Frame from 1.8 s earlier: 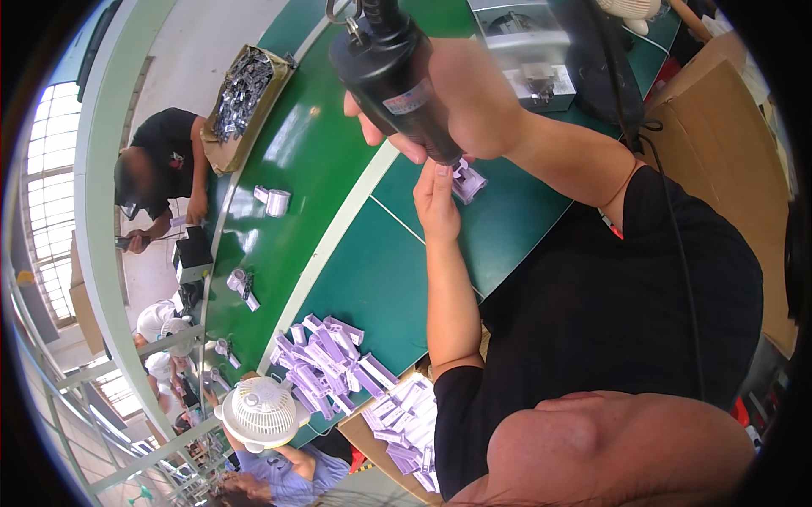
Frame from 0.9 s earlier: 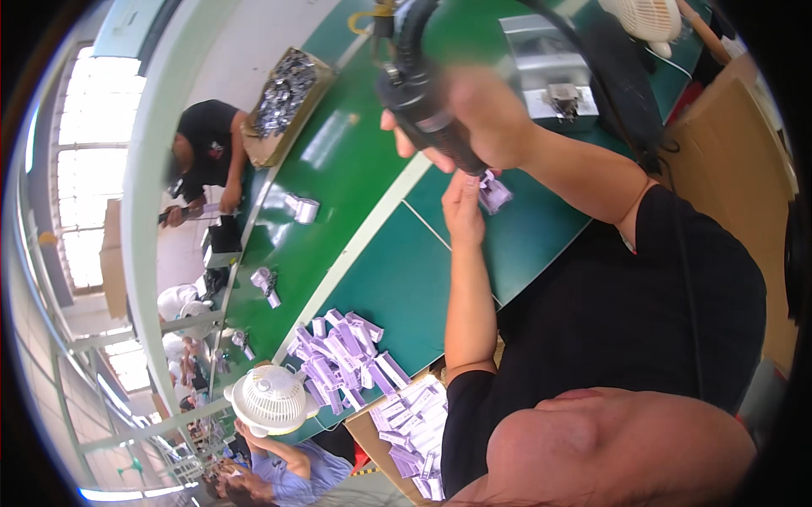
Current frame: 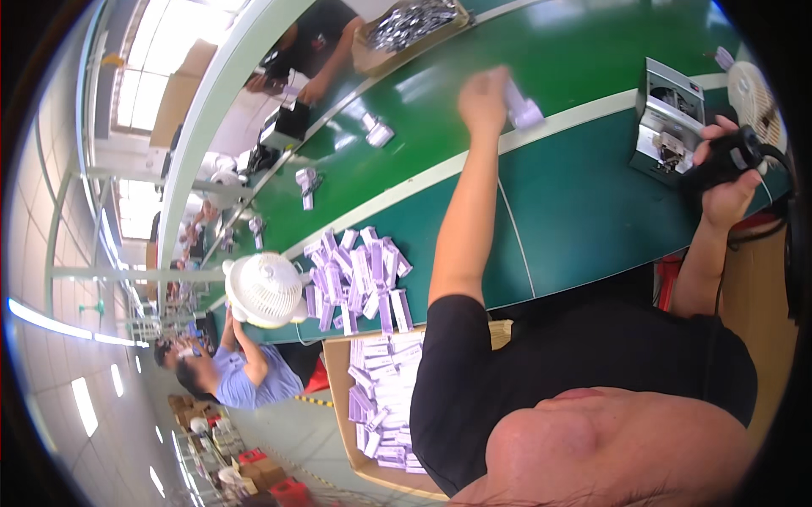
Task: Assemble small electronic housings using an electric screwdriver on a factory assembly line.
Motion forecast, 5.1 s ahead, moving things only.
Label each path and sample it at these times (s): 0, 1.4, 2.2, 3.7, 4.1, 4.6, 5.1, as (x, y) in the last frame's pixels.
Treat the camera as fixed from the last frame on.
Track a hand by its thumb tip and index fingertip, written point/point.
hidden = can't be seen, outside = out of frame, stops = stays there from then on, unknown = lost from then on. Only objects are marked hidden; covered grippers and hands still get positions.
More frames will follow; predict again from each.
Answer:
black electric screwdriver: (726, 158) hidden hidden (703, 197) stops
bunch of purple handle shells: hidden (440, 384) (434, 382) (409, 271) (424, 227) stops
left hand: (500, 71)/(494, 78) (430, 397)/(415, 403) (439, 376)/(428, 388) (403, 266)/(378, 256) (429, 208)/(399, 194) (373, 406)/(356, 418) (421, 430)/(396, 449)
right hand: (760, 180)/(719, 115) (560, 233)/(552, 221) (564, 232)/(554, 220) (559, 246)/(552, 236) (561, 241)/(554, 232) stops

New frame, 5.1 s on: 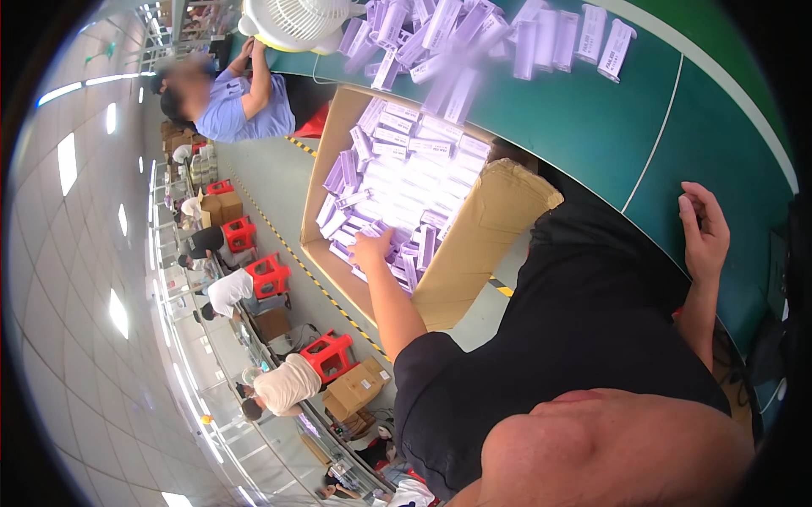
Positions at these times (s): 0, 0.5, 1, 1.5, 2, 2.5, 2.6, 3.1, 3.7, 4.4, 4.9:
bunch of purple handle shells: hidden (369, 237) (376, 237) (361, 233) (503, 112) (518, 86) (512, 98) stops
bunch of purple handle shells: hidden hidden hidden hidden hidden hidden hidden hidden (355, 230) (351, 224) (342, 221)
left hand: (393, 230)/(357, 236) (387, 234)/(347, 236) (389, 235)/(352, 232) (374, 231)/(338, 230) (510, 146)/(502, 84) (560, 102)/(516, 45) (554, 112)/(502, 59) (354, 199)/(325, 219) (366, 216)/(336, 243) (366, 214)/(332, 232) (353, 220)/(314, 228)

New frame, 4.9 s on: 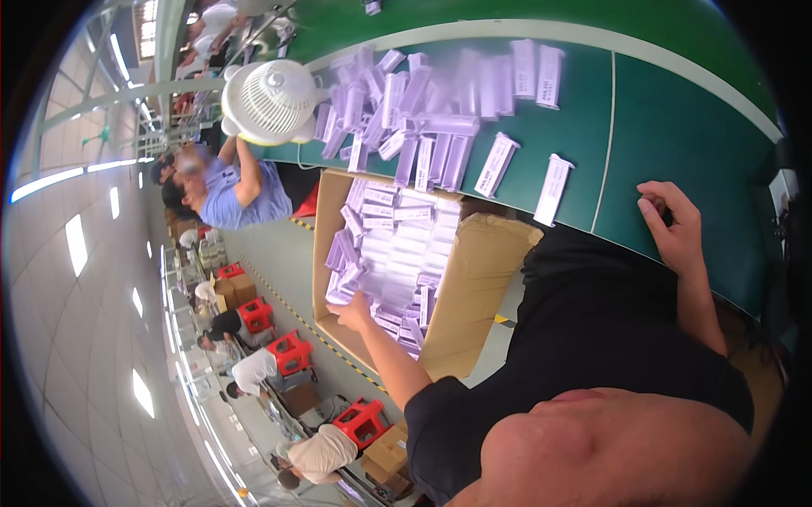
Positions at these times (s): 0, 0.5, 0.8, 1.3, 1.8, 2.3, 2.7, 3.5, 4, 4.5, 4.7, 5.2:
bunch of purple handle shells: (351, 292) (459, 113) (517, 70) (513, 83) stops
bunch of purple handle shells: hidden hidden hidden hidden hidden hidden (379, 308) (376, 308) (376, 311) (361, 289) (369, 257) (690, 148)
left hand: (361, 290)/(327, 302) (480, 142)/(419, 89) (527, 95)/(476, 44) (370, 255)/(343, 264) (388, 300)/(373, 320) (386, 300)/(374, 317) (391, 301)/(373, 312) (386, 302)/(369, 306) (389, 302)/(371, 310) (366, 291)/(346, 294) (373, 243)/(346, 236) (655, 153)/(649, 103)

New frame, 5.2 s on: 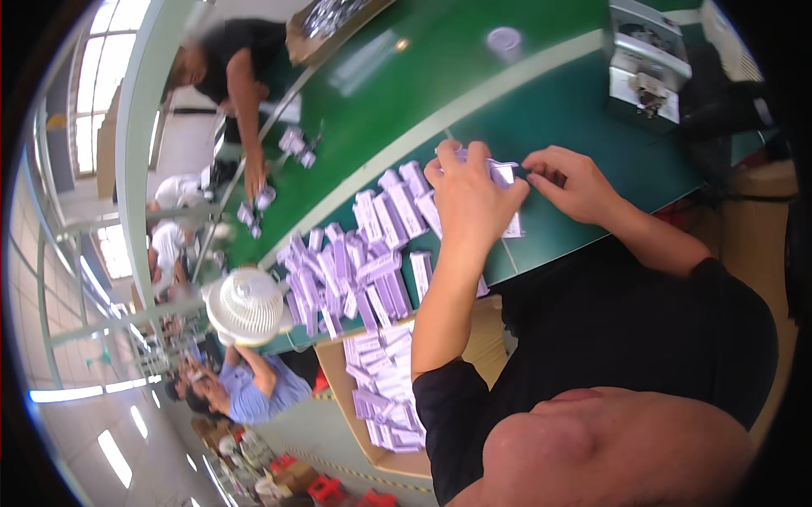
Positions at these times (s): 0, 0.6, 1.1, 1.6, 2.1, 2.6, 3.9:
bunch of purple handle shells: (488, 184) (458, 176) (467, 173) (448, 160) stops
round purple fan head with wires: (504, 42) (493, 55) (548, 132) (569, 148) (572, 139) (565, 140) (586, 144)
purple handle shell: hidden (480, 185) (480, 185) (469, 171) (492, 176) (501, 181) (542, 149)
left hand: (509, 185)/(479, 156) (469, 171)/(435, 148) (500, 210)/(476, 184) (467, 199)/(458, 187) (488, 196)/(475, 178) (488, 196)/(486, 171) (553, 154)/(558, 118)
right hand: (535, 181)/(530, 167) (487, 57)/(482, 27) (546, 150)/(545, 120) (564, 169)/(561, 151) (565, 155)/(565, 148) (561, 155)/(562, 153) (575, 178)/(565, 124)

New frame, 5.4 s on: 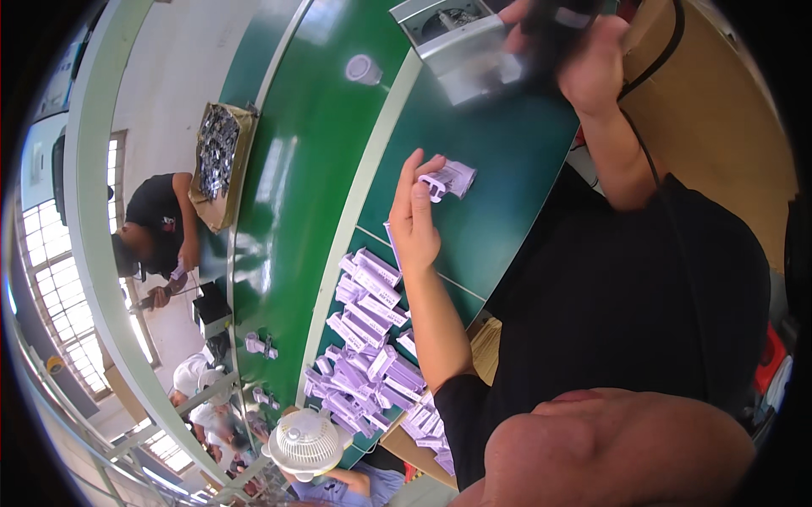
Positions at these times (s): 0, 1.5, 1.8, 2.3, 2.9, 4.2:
black electric screwdriver: (558, 29) (440, 67) (360, 82) (361, 96) (370, 113) (572, 48)
round purple fan head with wires: (459, 179) (472, 179) (474, 179) (474, 178) (474, 179) (293, 227)
purple handle shell: (435, 185) (457, 161) (459, 159) (461, 165) (460, 168) (275, 214)
left hand: (419, 180)/(425, 154) (435, 146)/(469, 144) (437, 146)/(471, 143) (430, 150)/(468, 144) (441, 154)/(464, 146) (262, 188)/(265, 189)

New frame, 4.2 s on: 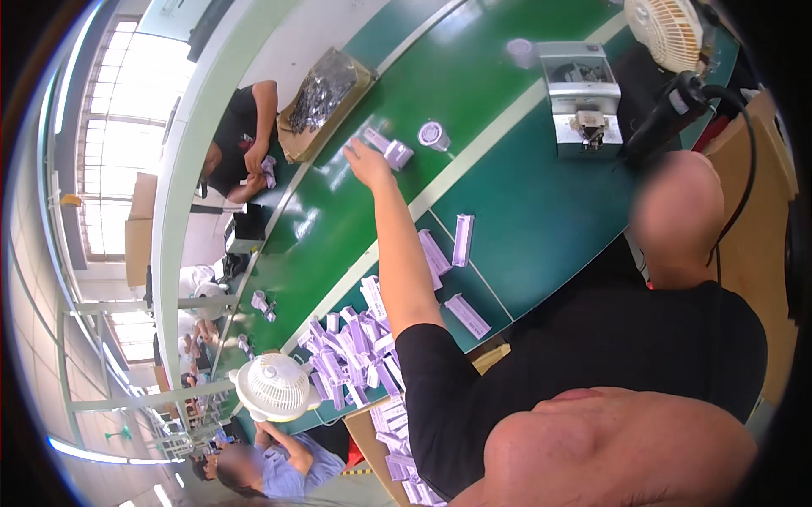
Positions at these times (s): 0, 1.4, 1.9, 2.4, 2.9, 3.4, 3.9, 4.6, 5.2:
black electric screwdriver: (666, 117) (666, 117) (666, 117) (666, 117) (666, 117) (666, 117) (666, 117) (639, 100) (618, 100)
round purple fan head with wires: (433, 136) (414, 153) (515, 230) (523, 243) (522, 243) (533, 237) (537, 234) (533, 222) (538, 222)
purple handle shell: (463, 240) (451, 257) (447, 258) (475, 258) (482, 255) (512, 229) (529, 221) (519, 209) (529, 201)
left hand: (352, 138)/(352, 142) (451, 265)/(440, 259) (431, 271)/(419, 257) (457, 276)/(442, 256) (467, 271)/(444, 254) (507, 247)/(479, 221) (523, 230)/(519, 203) (516, 208)/(525, 185) (519, 197)/(538, 189)
right hand: (677, 196)/(690, 165) (416, 167)/(408, 144) (531, 242)/(521, 229) (523, 237)/(517, 231) (521, 239)/(516, 231) (543, 245)/(531, 216) (550, 245)/(538, 212) (717, 116)/(636, 78) (710, 66)/(579, 40)

